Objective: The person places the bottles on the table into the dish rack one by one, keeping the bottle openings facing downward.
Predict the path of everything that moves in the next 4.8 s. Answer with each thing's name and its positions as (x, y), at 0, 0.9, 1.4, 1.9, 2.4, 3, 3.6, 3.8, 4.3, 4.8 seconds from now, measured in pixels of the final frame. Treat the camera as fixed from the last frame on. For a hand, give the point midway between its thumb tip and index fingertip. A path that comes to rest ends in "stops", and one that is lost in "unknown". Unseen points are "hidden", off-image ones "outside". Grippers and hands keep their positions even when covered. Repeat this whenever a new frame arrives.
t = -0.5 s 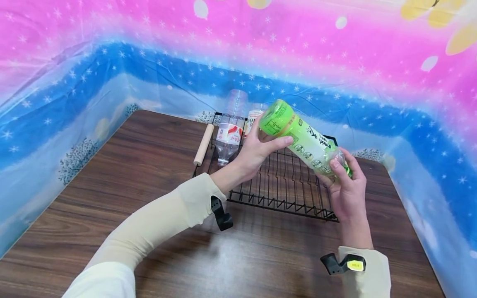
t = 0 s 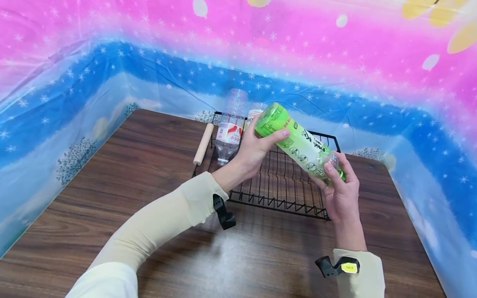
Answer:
green tea bottle: (298, 143) (293, 127) (294, 123) (296, 119) (292, 120) (288, 129) (284, 132) stops
left hand: (277, 125) (272, 106) (282, 100) (289, 95) (290, 97) (289, 108) (287, 112) stops
right hand: (318, 158) (365, 165) (368, 194) (351, 211) (344, 212) (340, 208) stops

